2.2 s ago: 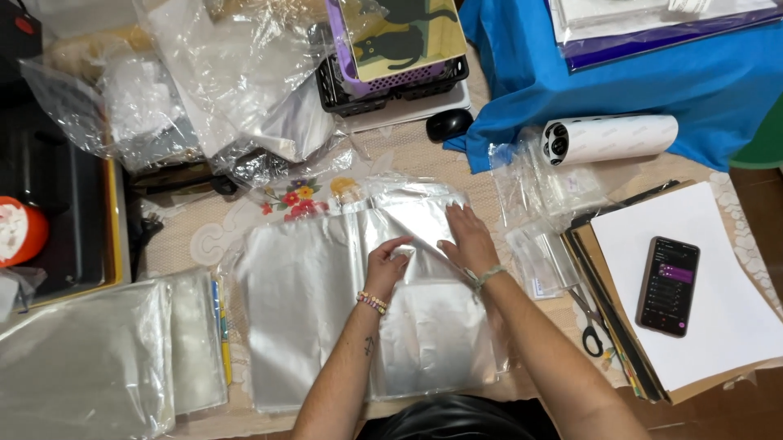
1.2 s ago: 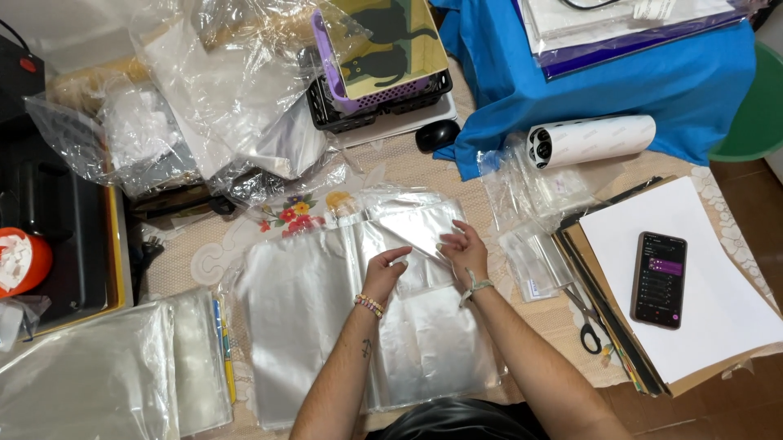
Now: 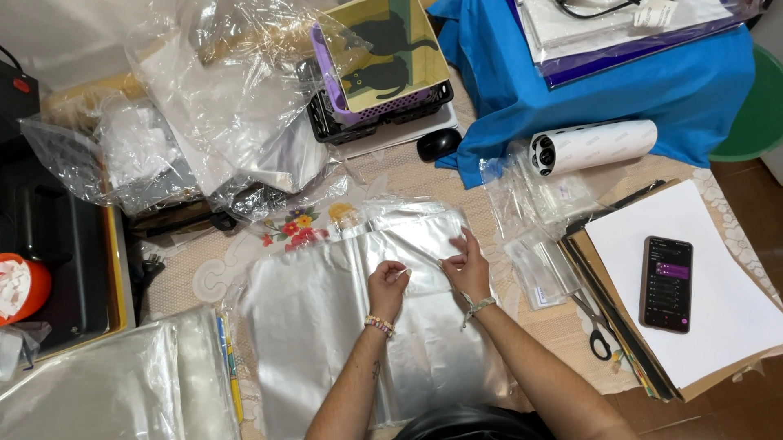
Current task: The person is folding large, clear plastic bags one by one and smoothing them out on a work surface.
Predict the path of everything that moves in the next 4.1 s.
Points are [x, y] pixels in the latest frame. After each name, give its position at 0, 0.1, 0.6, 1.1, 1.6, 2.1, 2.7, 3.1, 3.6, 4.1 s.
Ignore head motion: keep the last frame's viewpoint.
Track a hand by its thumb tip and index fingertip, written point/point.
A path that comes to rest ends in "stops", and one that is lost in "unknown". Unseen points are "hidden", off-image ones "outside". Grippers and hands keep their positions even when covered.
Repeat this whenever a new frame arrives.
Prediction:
left hand: [409, 273]/[402, 267] [409, 274]/[400, 262] [413, 273]/[412, 274] [410, 273]/[406, 271] [412, 272]/[408, 261] [412, 256]/[412, 262] [418, 264]/[409, 268] [410, 263]/[406, 270] [408, 274]/[402, 254] [409, 268]/[415, 257]
right hand: [444, 264]/[464, 228] [443, 270]/[453, 237] [444, 267]/[447, 247] [440, 255]/[441, 226] [441, 255]/[438, 250] [436, 271]/[438, 272] [444, 262]/[449, 246] [447, 251]/[457, 228] [446, 239]/[447, 233] [434, 261]/[433, 256]

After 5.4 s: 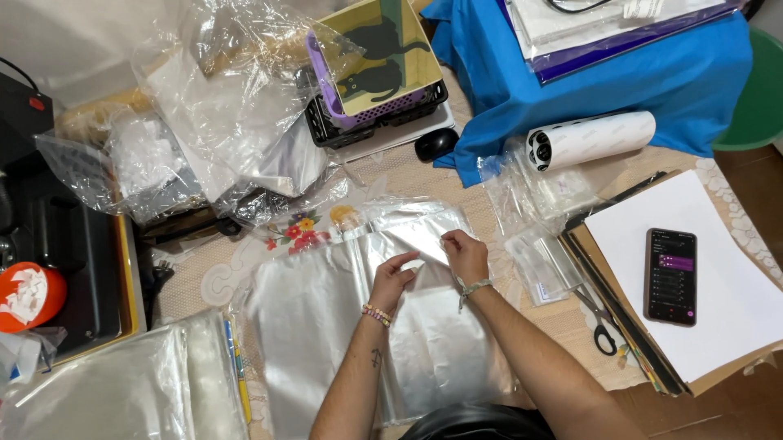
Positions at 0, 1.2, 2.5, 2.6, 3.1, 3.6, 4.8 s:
left hand: [417, 270]/[415, 250] [417, 269]/[391, 239] [412, 251]/[420, 258] [412, 252]/[419, 260] [418, 258]/[415, 259] [408, 255]/[411, 254] [413, 267]/[404, 255]
right hand: [446, 246]/[443, 239] [446, 242]/[446, 234] [435, 274]/[437, 271] [435, 277]/[437, 273] [450, 253]/[460, 230] [434, 272]/[432, 266] [423, 291]/[422, 271]

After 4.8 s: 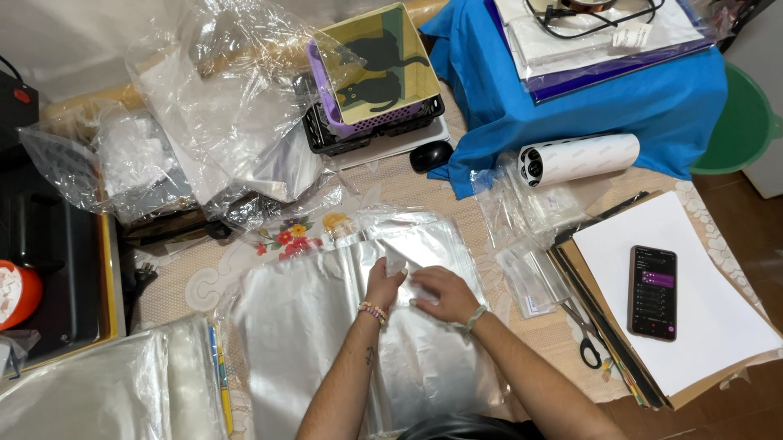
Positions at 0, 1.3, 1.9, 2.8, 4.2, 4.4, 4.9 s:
left hand: [403, 271]/[395, 259] [399, 253]/[407, 259] [407, 267]/[403, 268] [404, 262]/[401, 264] [405, 271]/[403, 277] [404, 272]/[403, 277] [399, 270]/[396, 275]
right hand: [414, 294]/[413, 274] [418, 282]/[420, 262] [422, 279]/[419, 277] [441, 261]/[439, 254] [420, 289]/[417, 288] [427, 273]/[427, 256] [434, 269]/[438, 238]

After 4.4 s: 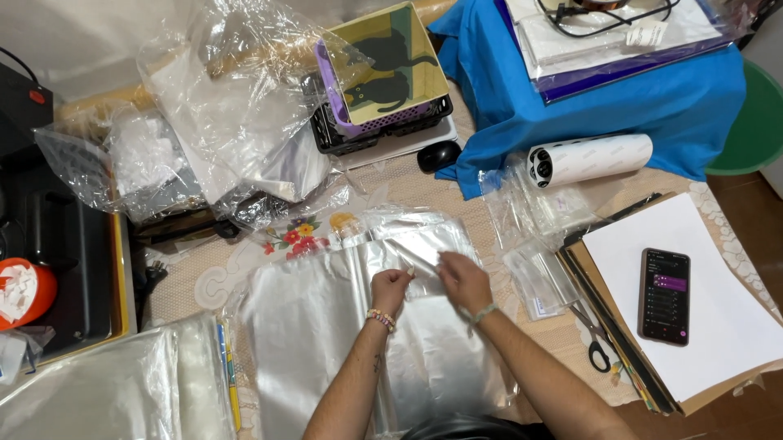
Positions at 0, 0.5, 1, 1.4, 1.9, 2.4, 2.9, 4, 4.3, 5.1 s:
left hand: [413, 272]/[412, 277] [407, 270]/[404, 274] [406, 265]/[410, 261] [412, 271]/[408, 273] [407, 273]/[401, 270] [414, 260]/[418, 263] [413, 270]/[410, 269] [412, 263]/[412, 269] [417, 274]/[414, 276] [409, 271]/[404, 270]
right hand: [436, 273]/[436, 256] [443, 269]/[448, 239] [433, 277]/[428, 273] [441, 258]/[445, 231] [442, 264]/[455, 231] [428, 284]/[426, 280] [442, 263]/[440, 234] [432, 282]/[429, 279] [433, 270]/[435, 260] [450, 260]/[449, 251]

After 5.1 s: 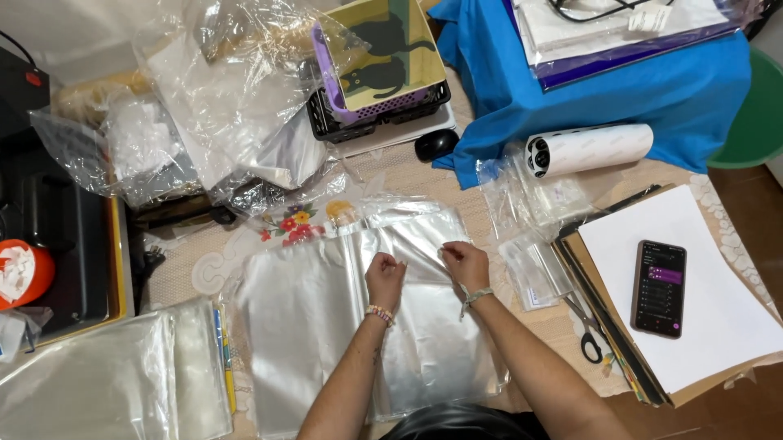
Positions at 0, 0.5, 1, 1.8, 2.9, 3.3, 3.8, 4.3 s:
left hand: [401, 265]/[396, 265] [406, 248]/[415, 256] [404, 250]/[407, 264] [412, 258]/[414, 261] [417, 265]/[413, 266] [418, 259]/[413, 263] [409, 262]/[408, 267] [417, 270]/[411, 271]
right hand: [442, 254]/[442, 246] [432, 268]/[433, 254] [431, 270]/[435, 250] [433, 267]/[438, 248] [433, 259]/[440, 243] [420, 264]/[435, 242] [445, 239]/[447, 228] [449, 240]/[449, 236]

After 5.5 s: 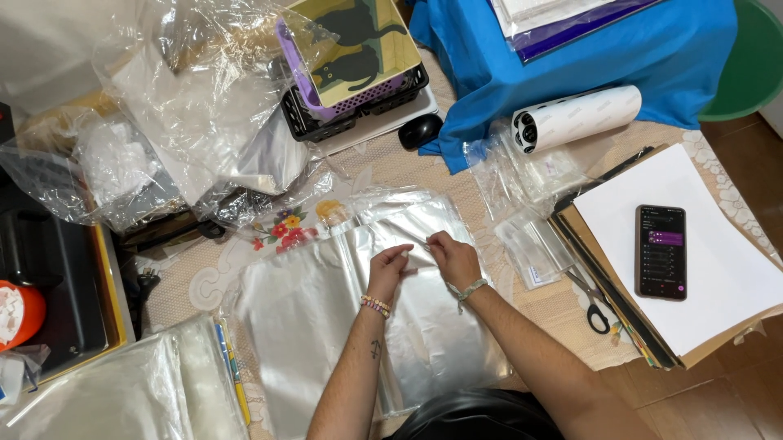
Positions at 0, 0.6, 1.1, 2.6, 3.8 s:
left hand: [406, 254]/[411, 246] [408, 252]/[409, 255] [407, 255]/[404, 255] [404, 263]/[391, 244] [404, 260]/[380, 236]
right hand: [431, 248]/[431, 243] [419, 265]/[425, 256] [436, 233]/[444, 213] [434, 240]/[433, 233] [429, 253]/[429, 234]

